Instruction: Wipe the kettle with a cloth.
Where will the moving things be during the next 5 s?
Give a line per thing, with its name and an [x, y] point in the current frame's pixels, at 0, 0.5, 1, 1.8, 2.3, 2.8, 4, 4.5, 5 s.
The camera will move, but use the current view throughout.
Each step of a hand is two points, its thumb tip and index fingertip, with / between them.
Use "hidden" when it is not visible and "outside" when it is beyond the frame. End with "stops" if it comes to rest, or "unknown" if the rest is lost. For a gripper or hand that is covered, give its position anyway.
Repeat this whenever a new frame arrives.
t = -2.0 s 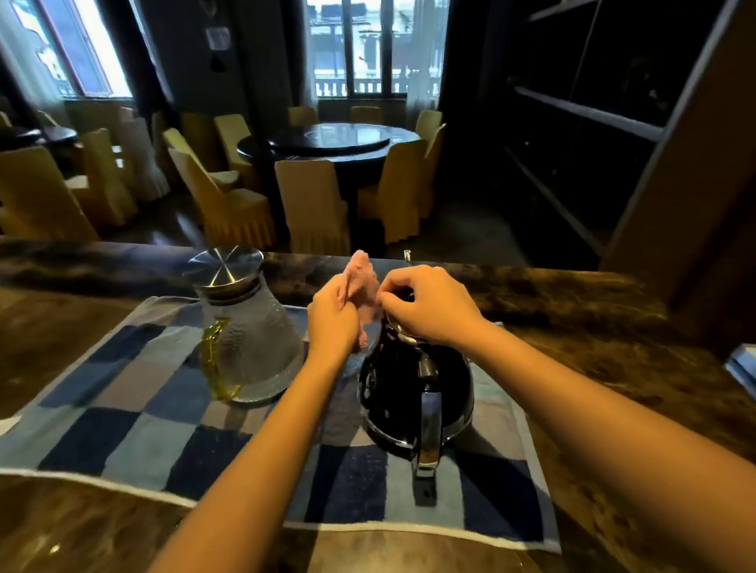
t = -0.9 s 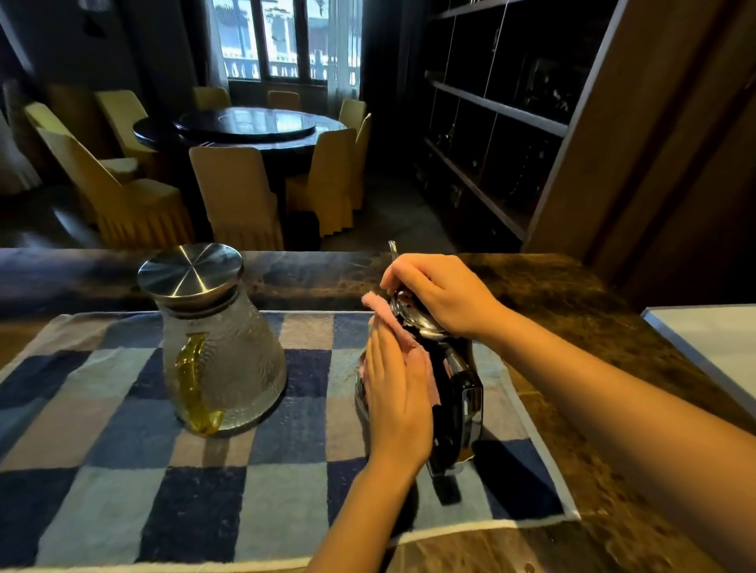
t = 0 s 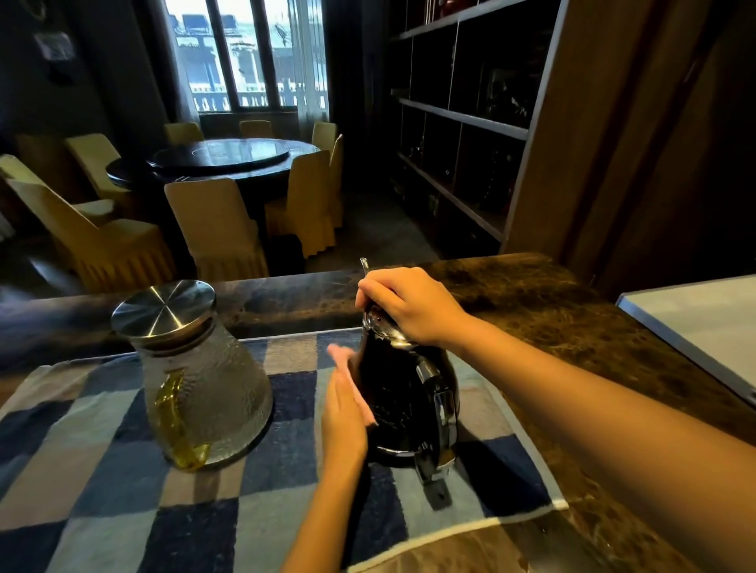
pink and green cloth: [352, 384] [366, 362] [379, 341] [350, 367] [350, 338] [364, 345] [376, 387] [379, 427] [342, 387]
left hand: [350, 350]/[366, 347] [352, 318]/[376, 317] [384, 338]/[350, 307] [349, 356]/[362, 337] [337, 319]/[366, 312] [364, 325]/[353, 295] [410, 396]/[358, 338] [418, 431]/[351, 382] [354, 373]/[343, 356]

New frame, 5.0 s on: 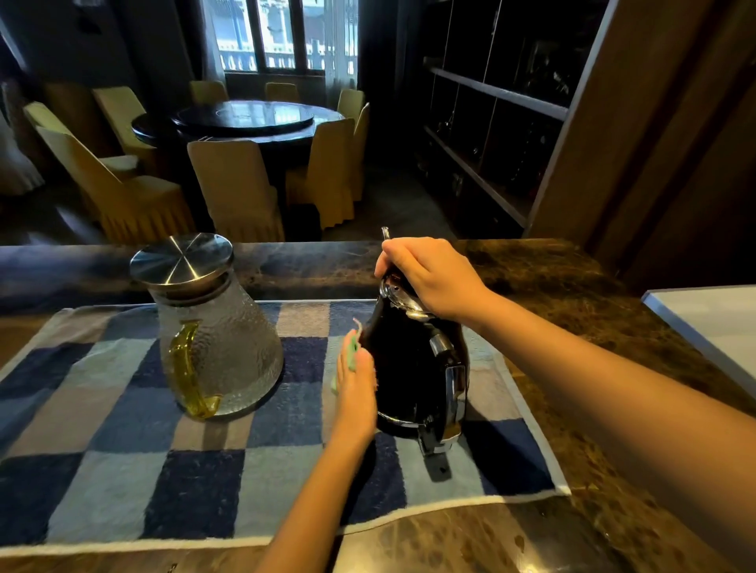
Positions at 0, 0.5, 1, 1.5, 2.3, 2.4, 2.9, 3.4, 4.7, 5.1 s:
pink and green cloth: [352, 354] [370, 334] [381, 356] [385, 386] [380, 336] [369, 288] [362, 368] [469, 360] [463, 386] [451, 400]
left hand: [365, 342]/[355, 325] [364, 315]/[375, 302] [373, 317]/[356, 288] [430, 404]/[353, 339] [378, 307]/[415, 327] [371, 265]/[402, 267] [349, 359]/[393, 359] [483, 378]/[476, 329] [434, 330]/[451, 368] [434, 336]/[437, 356]

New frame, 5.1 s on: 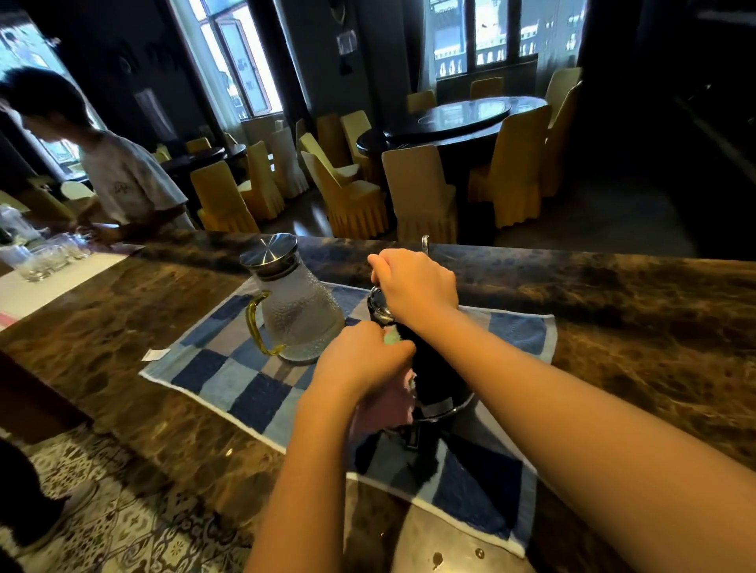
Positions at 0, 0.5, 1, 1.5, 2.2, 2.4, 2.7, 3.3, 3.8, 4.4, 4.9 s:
pink and green cloth: [387, 396] [402, 410] [396, 408] [392, 396] [395, 384] [390, 389] [388, 393] [386, 389] [387, 391] [370, 428] [359, 262]
left hand: [401, 339]/[377, 353] [404, 381]/[398, 394] [404, 366]/[408, 405] [397, 325]/[411, 346] [398, 363]/[392, 350] [376, 318]/[380, 344] [402, 337]/[386, 358] [352, 343]/[382, 351] [353, 362]/[375, 356] [318, 377]/[363, 375] [309, 228]/[380, 243]
right hand: [375, 251]/[379, 274] [375, 251]/[380, 274] [374, 249]/[380, 273] [375, 250]/[381, 273] [374, 250]/[378, 273] [373, 251]/[377, 272] [374, 251]/[379, 272] [375, 250]/[378, 270] [377, 250]/[379, 269] [362, 252]/[374, 275] [351, 324]/[355, 304]

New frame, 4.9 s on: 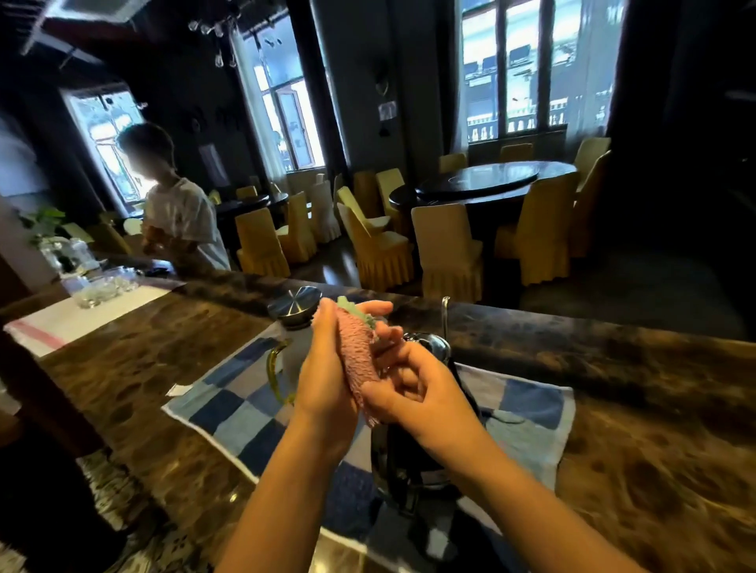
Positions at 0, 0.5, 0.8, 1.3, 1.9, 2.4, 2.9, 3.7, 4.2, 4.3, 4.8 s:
pink and green cloth: [357, 351] [554, 291] [487, 296] [466, 344] [469, 360] [463, 345] [471, 351] [482, 337] [465, 356] [463, 354] [457, 336]
left hand: [329, 295]/[391, 312] [447, 314]/[427, 297] [461, 381]/[422, 320] [463, 381]/[423, 321] [462, 382]/[429, 324] [463, 382]/[435, 324] [463, 380]/[431, 324] [462, 381]/[424, 323] stops
right hand: [359, 386]/[364, 367] [538, 294]/[498, 277] [480, 300]/[443, 315] [445, 348]/[438, 378] [436, 361]/[428, 369] [461, 312]/[422, 341] [450, 302]/[433, 316] [473, 335]/[462, 333] [438, 368]/[433, 362] [437, 355]/[433, 355] [438, 337]/[433, 346]

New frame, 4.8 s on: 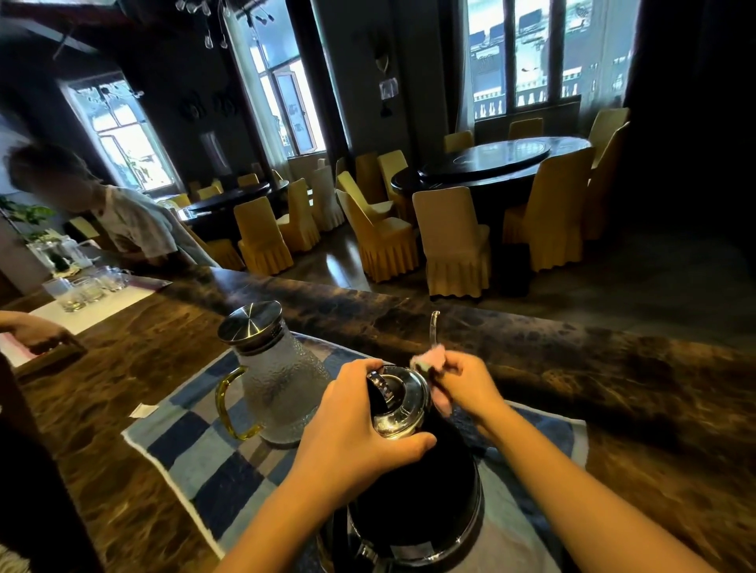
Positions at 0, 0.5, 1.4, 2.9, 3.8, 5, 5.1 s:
pink and green cloth: [435, 375] [426, 342] [440, 385] [445, 477] [459, 493] [281, 525] [156, 508]
left hand: [436, 445]/[391, 357] [437, 444]/[389, 356] [436, 443]/[389, 353] [436, 426]/[404, 388] [454, 446]/[402, 387] [376, 417]/[393, 389] [379, 394]/[395, 386]
right hand: [421, 360]/[416, 369] [423, 326]/[415, 325] [413, 367]/[412, 367] [425, 421]/[417, 385] [456, 443]/[452, 413] [402, 507]/[380, 458] [307, 484]/[314, 442]

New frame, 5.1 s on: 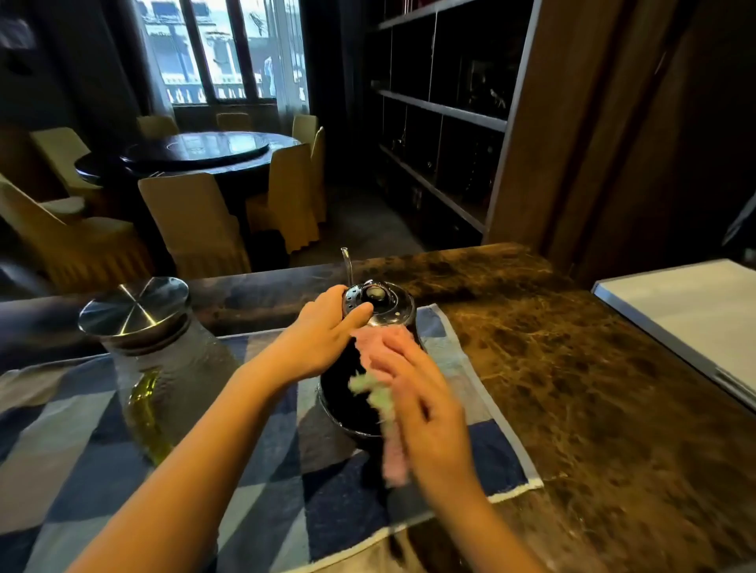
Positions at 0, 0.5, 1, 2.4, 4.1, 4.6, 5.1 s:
pink and green cloth: [383, 390] [381, 429] [381, 441] [436, 373] [339, 288] [333, 301] [335, 335]
left hand: [375, 301]/[364, 302] [401, 337]/[374, 302] [400, 333]/[378, 304] [361, 330]/[344, 299] [325, 270]/[356, 282] [354, 282]/[380, 298] [372, 314]/[366, 311]
right hand: [395, 367]/[369, 344] [384, 415]/[376, 394] [384, 420]/[374, 417] [437, 348]/[411, 347] [358, 285]/[356, 287] [356, 283]/[358, 288] [360, 273]/[360, 287]

